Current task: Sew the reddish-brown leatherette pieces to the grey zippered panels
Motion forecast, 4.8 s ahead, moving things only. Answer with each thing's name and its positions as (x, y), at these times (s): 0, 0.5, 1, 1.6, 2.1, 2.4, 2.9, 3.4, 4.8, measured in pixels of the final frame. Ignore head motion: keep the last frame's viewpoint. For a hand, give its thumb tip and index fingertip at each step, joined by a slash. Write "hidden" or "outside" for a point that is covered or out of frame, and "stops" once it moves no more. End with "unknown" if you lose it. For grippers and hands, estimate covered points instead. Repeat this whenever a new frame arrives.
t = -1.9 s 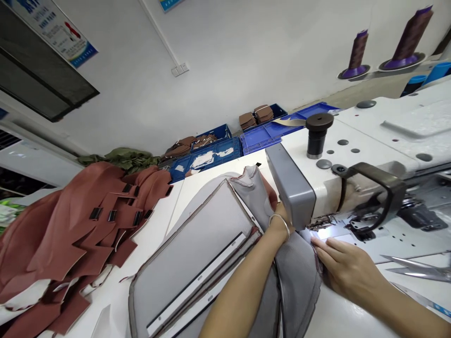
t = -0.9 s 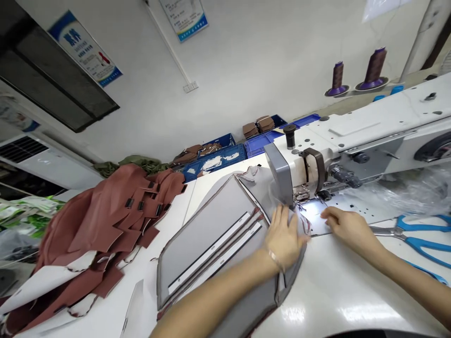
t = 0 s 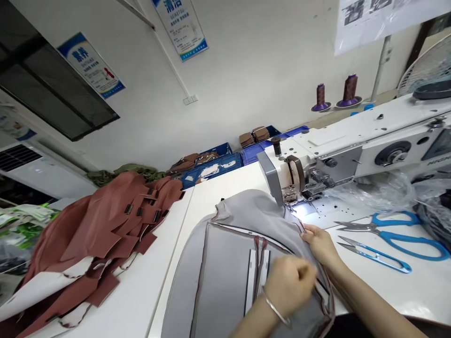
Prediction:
grey zippered fabric panel: (250, 268) (252, 266) (253, 266) (254, 260) (251, 261) (250, 260) (251, 258) (250, 258) (249, 240)
left hand: (315, 270)/(317, 267) (297, 236)/(297, 233) (298, 236)/(299, 235) (297, 233)/(297, 228) (290, 225)/(296, 223) (291, 226)/(296, 226) (294, 227)/(294, 228) (297, 229)/(299, 222) (294, 224)/(293, 224)
right hand: (301, 235)/(296, 229) (299, 221)/(304, 227) (300, 223)/(300, 225) (299, 223)/(299, 229) (303, 219)/(304, 224) (304, 220)/(302, 223) (300, 222)/(299, 226) (306, 228)/(301, 232) (302, 232)/(295, 229)

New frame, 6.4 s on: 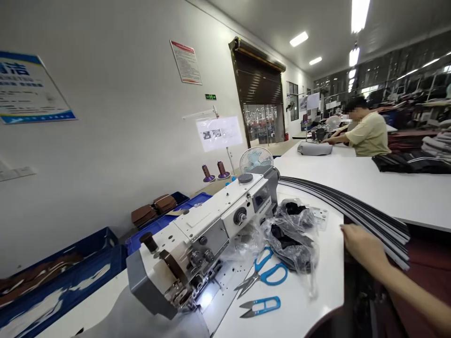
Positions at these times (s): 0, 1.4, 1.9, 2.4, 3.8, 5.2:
grey strip with black edge: hidden (205, 4) (203, 295) outside outside outside
right hand: (338, 238)/(340, 244) (243, 282)/(212, 282) unknown

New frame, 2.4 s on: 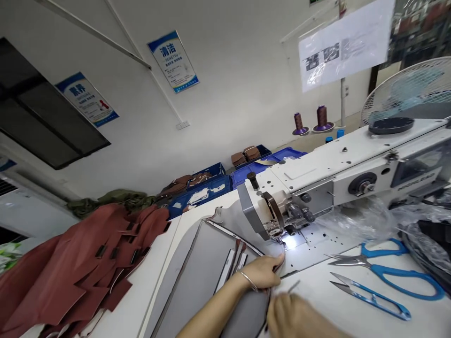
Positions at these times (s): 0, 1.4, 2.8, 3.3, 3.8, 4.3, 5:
grey zippered fabric panel: (215, 277) (227, 282) (230, 287) (226, 301) (233, 292) (236, 279) (240, 292)
grey strip with black edge: (289, 289) (294, 306) (301, 315) (306, 335) (307, 325) (302, 312) (308, 324)
left hand: (277, 285)/(285, 257) (288, 285)/(285, 260) (296, 283)/(287, 255) (297, 310)/(288, 273) (294, 300)/(296, 277) (290, 274)/(290, 257) (292, 284)/(285, 257)
right hand: (272, 319)/(267, 306) (299, 287)/(288, 281) (296, 278)/(282, 274) (306, 301)/(293, 293) (304, 294)/(294, 289) (296, 278)/(287, 273) (301, 288)/(291, 282)

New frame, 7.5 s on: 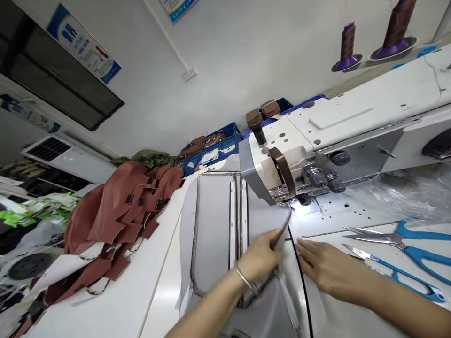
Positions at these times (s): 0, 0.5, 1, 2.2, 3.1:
grey zippered fabric panel: (238, 244) (239, 242) (236, 225) (234, 211) (232, 209)
grey strip with black edge: (307, 293) (307, 291) (303, 275) (300, 266) (292, 243)
left hand: (281, 258)/(293, 234) (298, 252)/(300, 232) (290, 230)/(297, 226) (286, 215)/(291, 215) (277, 222)/(280, 220)
right hand: (303, 267)/(298, 262) (303, 270)/(294, 263) (304, 260)/(291, 250) (299, 241)/(287, 228) (251, 256)/(247, 248)

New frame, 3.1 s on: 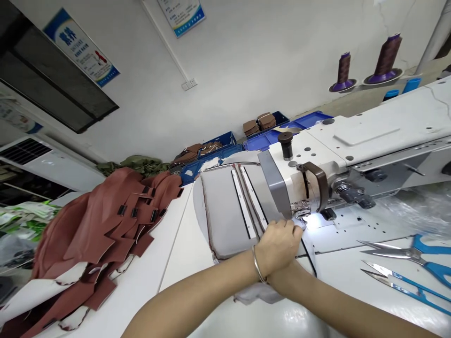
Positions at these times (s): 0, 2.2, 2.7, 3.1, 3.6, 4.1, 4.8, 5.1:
grey zippered fabric panel: (243, 221) (233, 222) (228, 252) (232, 263) (237, 256) (238, 260) (238, 242) (237, 252)
grey strip with black edge: (310, 258) (313, 262) (320, 285) (330, 316) (331, 309) (336, 329) (323, 296) (332, 316)
left hand: (294, 236)/(296, 233) (283, 272)/(291, 248) (300, 289)/(302, 252) (320, 287)/(311, 249) (317, 257)/(313, 240) (328, 289)/(314, 255) (309, 241)/(310, 234) (314, 258)/(311, 243)

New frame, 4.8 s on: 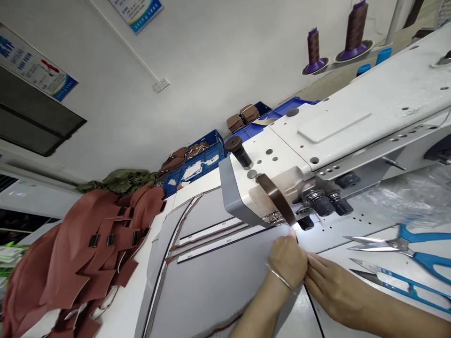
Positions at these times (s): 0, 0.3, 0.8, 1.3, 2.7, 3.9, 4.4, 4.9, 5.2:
grey zippered fabric panel: (218, 263) (217, 276) (216, 271) (209, 262) (210, 273) (213, 272) (214, 277) (210, 274) (209, 269)
grey strip with black edge: (313, 312) (323, 337) (314, 328) (308, 310) (330, 337) (312, 311) (318, 308) (306, 290) (313, 304)
left hand: (295, 247)/(297, 237) (301, 268)/(297, 250) (294, 255)/(295, 247) (286, 237)/(289, 237) (285, 255)/(287, 254) (287, 237)/(290, 236) (265, 303)/(274, 255) (275, 300)/(281, 257) (276, 279)/(284, 242)
right hand: (311, 281)/(293, 271) (333, 327)/(309, 309) (321, 311)/(298, 297) (307, 275)/(294, 271) (293, 302)/(278, 273) (306, 275)/(290, 265) (310, 272)/(300, 270) unknown

